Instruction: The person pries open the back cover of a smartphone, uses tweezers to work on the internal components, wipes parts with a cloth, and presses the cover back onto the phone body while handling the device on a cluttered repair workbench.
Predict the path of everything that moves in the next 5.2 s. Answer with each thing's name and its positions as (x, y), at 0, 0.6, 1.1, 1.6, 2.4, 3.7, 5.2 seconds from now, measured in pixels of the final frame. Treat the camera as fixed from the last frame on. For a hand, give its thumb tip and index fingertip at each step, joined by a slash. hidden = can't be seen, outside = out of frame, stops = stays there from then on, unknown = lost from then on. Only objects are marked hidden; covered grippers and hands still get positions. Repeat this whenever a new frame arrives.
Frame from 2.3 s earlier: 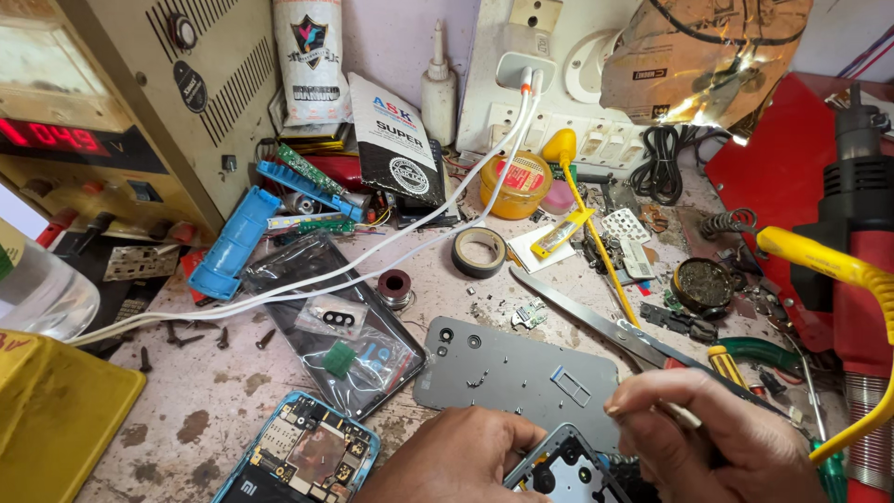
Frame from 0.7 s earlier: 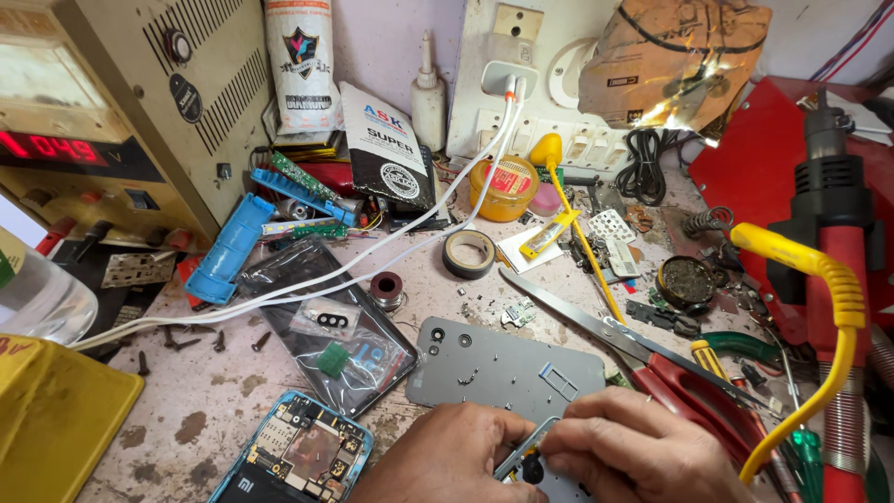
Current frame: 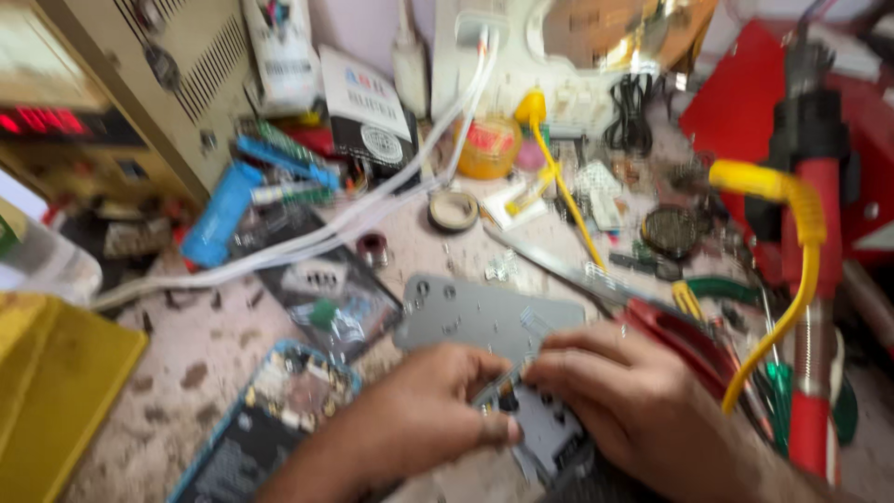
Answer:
opened grey smartphone body: (524, 447) (477, 466) (481, 469) (489, 472) (492, 470) (494, 458) (497, 461)
left hand: (522, 450)/(538, 412) (521, 423)/(535, 404) (517, 437)/(527, 399) (522, 441)/(527, 405) (523, 444)/(524, 391) (517, 443)/(526, 403) (513, 445)/(522, 409)
right hand: (559, 394)/(539, 379) (551, 364)/(543, 347) (574, 398)/(555, 383) (564, 397)/(545, 380) (554, 402)/(532, 379) (602, 395)/(602, 379) (606, 405)/(577, 378)

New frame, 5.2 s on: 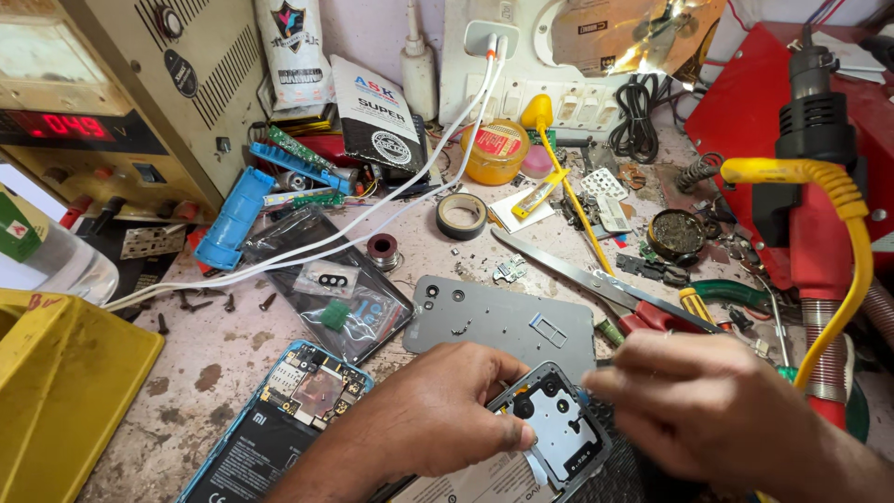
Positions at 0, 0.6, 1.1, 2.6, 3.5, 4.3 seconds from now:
beige cleaning cloth: hidden (556, 399) (569, 413) (580, 418) (573, 420) (573, 422)
right hand: (614, 408)/(585, 381) (582, 418)/(570, 398) (570, 410)/(560, 394) (588, 401)/(565, 390) (572, 415)/(553, 388) (572, 403)/(552, 377)

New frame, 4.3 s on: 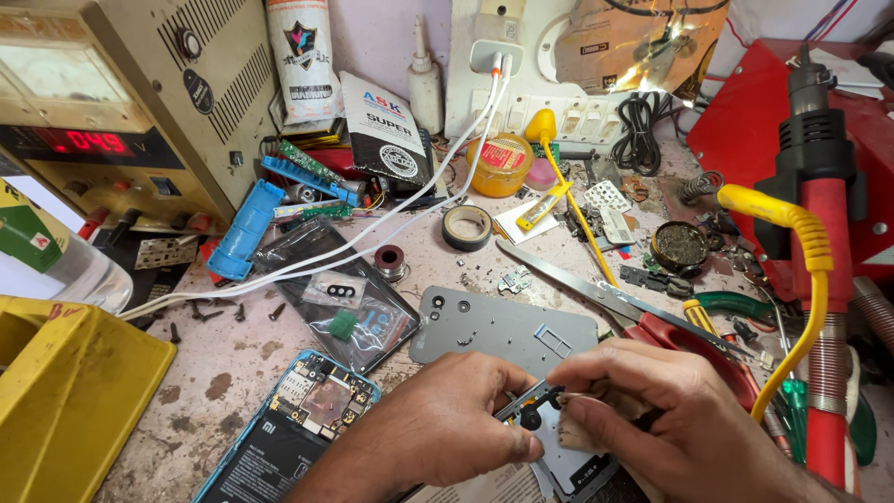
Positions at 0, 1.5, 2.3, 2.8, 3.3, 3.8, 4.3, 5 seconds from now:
opened grey smartphone body: (514, 478) (535, 472) stops
beige cleaning cloth: (578, 433) (602, 439) (602, 440) (596, 440) (587, 439) (568, 424) stops
metal tweezers: hidden hidden hidden hidden hidden hidden (705, 287) (690, 361)
left hand: (530, 458)/(535, 416) (555, 360)/(550, 359) (569, 391)/(565, 378) (580, 383)/(580, 366) (581, 382)/(568, 374) (554, 347)/(540, 374) (548, 359)/(553, 345) (560, 370)/(574, 351)
right hand: (577, 414)/(556, 387) (597, 384)/(588, 370) (597, 383)/(597, 369) (599, 393)/(610, 372) (597, 380)/(590, 366) (688, 341)/(679, 295) (690, 313)/(679, 292) (640, 377)/(642, 349)

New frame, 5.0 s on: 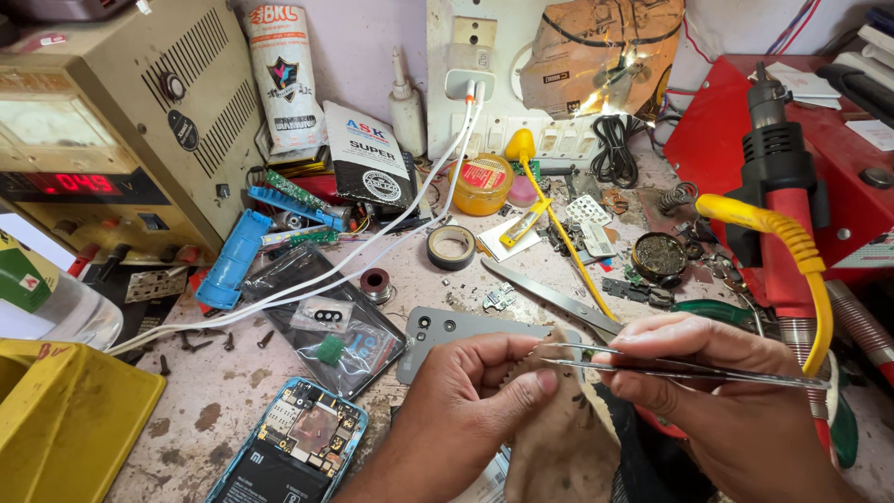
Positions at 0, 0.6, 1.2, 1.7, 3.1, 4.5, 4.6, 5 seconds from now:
beige cleaning cloth: (562, 433) (545, 426) (541, 439) (548, 448) (536, 434) (559, 453) (559, 449) (581, 439)
metal tweezers: (677, 369) (713, 385) (691, 384) (696, 391) (625, 349) hidden hidden hidden
left hand: (549, 384)/(563, 363) (521, 384)/(531, 362) (531, 372)/(553, 357) (567, 386)/(570, 367) (526, 349)/(515, 347) (551, 423)/(537, 387) (549, 406)/(511, 359) (570, 418)/(582, 384)
right hand: (629, 386)/(630, 358) (647, 373)/(625, 331) (643, 390)/(646, 367) (644, 386)/(648, 374) (626, 364)/(684, 293) (619, 432)/(649, 480) (609, 426)/(638, 478) (614, 415)/(596, 447)

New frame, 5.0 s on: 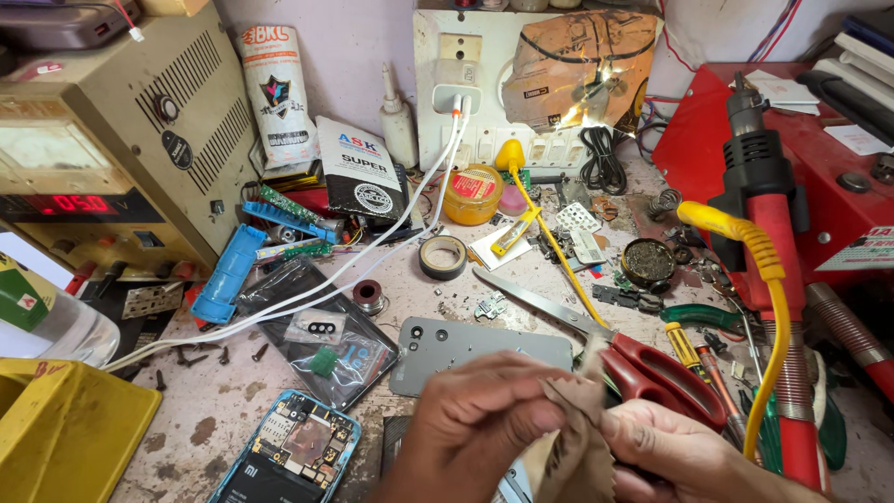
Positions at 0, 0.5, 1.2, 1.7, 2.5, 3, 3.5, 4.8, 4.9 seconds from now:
opened grey smartphone body: (511, 486) (511, 486) (511, 486) (511, 486) (521, 459) (531, 467) (536, 465) (542, 470) (543, 470)
beige cleaning cloth: (576, 444) (568, 439) (573, 453) (601, 465) (615, 470) (597, 467) (593, 473) stops
metal tweezers: hidden (630, 457) hidden hidden (729, 474) (681, 481) hidden hidden hidden
left hand: (562, 424)/(573, 390) (569, 427)/(559, 390) (580, 450)/(572, 412) (575, 479)/(586, 433) (534, 477)/(486, 402) (503, 457)/(496, 418) (518, 442)/(504, 409) stops
right hand: (610, 420)/(593, 453) (626, 461)/(577, 380) (611, 452)/(568, 382) (589, 469)/(581, 409) (598, 464)/(597, 446) (589, 474)/(601, 453) (585, 474)/(594, 455) stops

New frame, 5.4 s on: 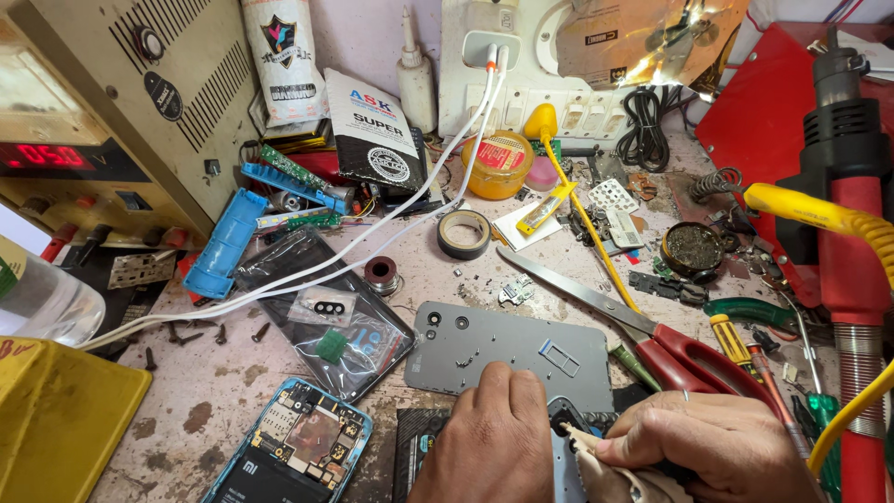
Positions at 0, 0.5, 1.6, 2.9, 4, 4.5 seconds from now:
beige cleaning cloth: (617, 478) (634, 484) (597, 472) (632, 476) (631, 474) (583, 470)
right hand: (604, 479)/(627, 459) (623, 487)/(622, 462) (616, 501)/(617, 464) (633, 485)/(624, 451) (619, 482)/(620, 450) (602, 501)/(601, 458)

